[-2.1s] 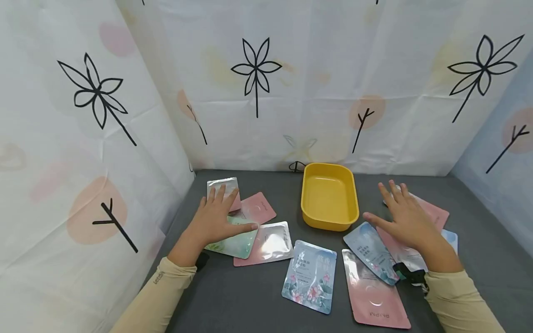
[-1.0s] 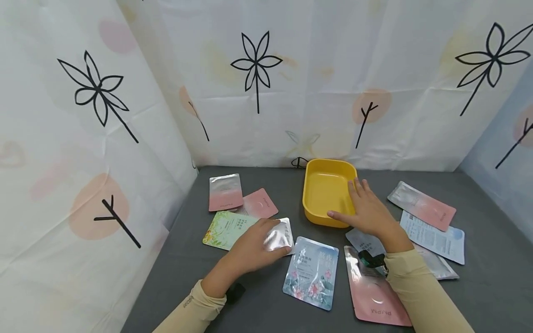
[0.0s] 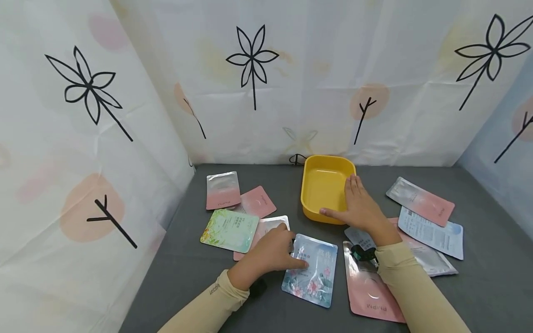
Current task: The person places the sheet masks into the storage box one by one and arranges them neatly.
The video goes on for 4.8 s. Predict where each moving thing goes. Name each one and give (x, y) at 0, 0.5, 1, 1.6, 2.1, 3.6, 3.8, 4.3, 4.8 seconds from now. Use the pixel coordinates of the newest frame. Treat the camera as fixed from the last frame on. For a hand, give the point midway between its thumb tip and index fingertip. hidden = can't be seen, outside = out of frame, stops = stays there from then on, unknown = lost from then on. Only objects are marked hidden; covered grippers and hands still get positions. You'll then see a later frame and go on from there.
blue floral sheet mask packet: (311, 269) (311, 271) (312, 273) (312, 274) (315, 276) (283, 217) (281, 208) (286, 191) (295, 188)
left hand: (302, 257) (302, 258) (305, 257) (308, 261) (313, 261) (285, 205) (285, 195) (287, 175) (293, 171)

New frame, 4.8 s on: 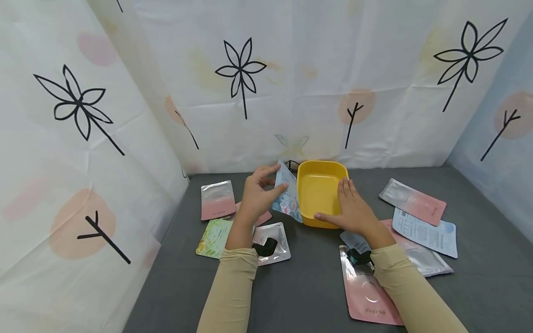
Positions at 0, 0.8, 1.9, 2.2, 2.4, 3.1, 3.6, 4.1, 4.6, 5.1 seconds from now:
blue floral sheet mask packet: (287, 193) (288, 194) (290, 194) (293, 190) (298, 191) (317, 199) stops
left hand: (284, 176) (284, 177) (284, 177) (284, 176) (285, 177) (288, 179) (280, 177) (284, 185) (270, 207) (244, 223)

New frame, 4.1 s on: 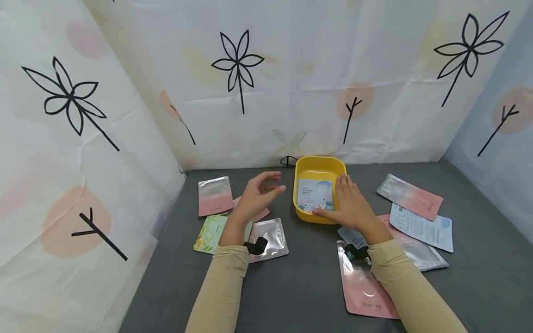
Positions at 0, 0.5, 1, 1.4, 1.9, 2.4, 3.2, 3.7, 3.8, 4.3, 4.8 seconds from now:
green sheet mask packet: (215, 234) (215, 234) (215, 234) (215, 234) (228, 240) (227, 242) (227, 242) (228, 238) (229, 237) (234, 232) (233, 226)
left hand: (282, 181) (268, 203) (242, 219) (236, 227) (234, 234) (233, 235) (231, 235) (232, 231) (233, 228) (235, 219) (235, 214)

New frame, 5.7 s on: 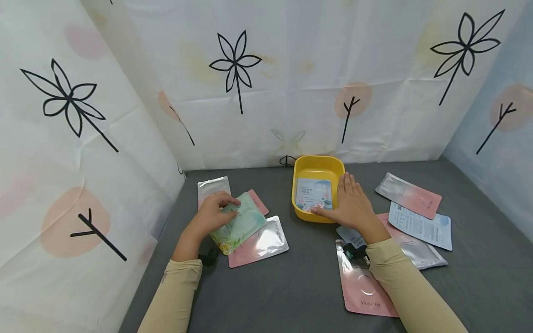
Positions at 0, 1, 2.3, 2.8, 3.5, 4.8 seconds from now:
green sheet mask packet: (238, 223) (253, 204) (283, 181) (295, 188) (319, 190) (319, 190)
left hand: (237, 211) (249, 194) (275, 172) (281, 175) (279, 177) (266, 216)

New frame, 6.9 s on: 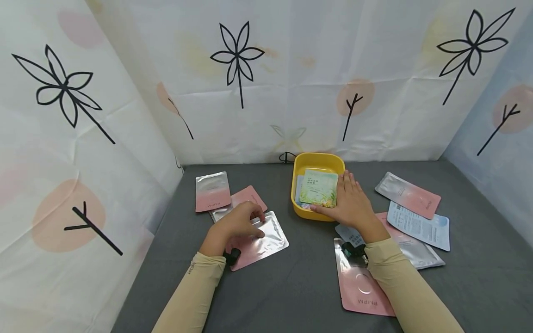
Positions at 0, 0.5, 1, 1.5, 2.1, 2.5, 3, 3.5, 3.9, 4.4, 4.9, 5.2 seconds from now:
pink and silver sheet mask packet: (257, 240) (257, 240) (259, 233) (259, 231) (258, 229) (259, 228) (259, 225) (260, 224) (260, 223) (261, 221) stops
left hand: (262, 231) (262, 229) (263, 221) (263, 218) (265, 215) (264, 213) (265, 211) (265, 211) (265, 209) (264, 207) stops

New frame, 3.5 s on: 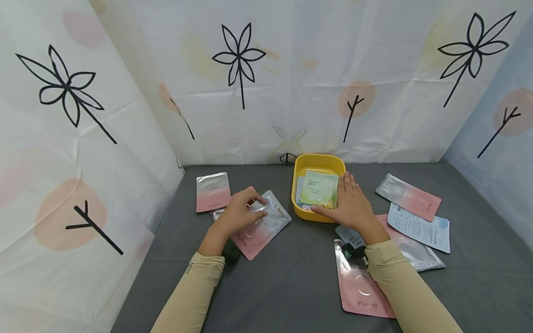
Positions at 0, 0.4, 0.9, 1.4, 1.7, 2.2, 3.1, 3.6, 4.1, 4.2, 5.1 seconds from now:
pink and silver sheet mask packet: (261, 225) (261, 224) (261, 222) (261, 221) (262, 218) (263, 213) (264, 197) (263, 186) (274, 174) (276, 174) (288, 181)
left hand: (265, 211) (265, 210) (265, 207) (265, 206) (265, 203) (263, 199) (257, 188) (253, 178) (260, 168) (262, 166) (279, 168)

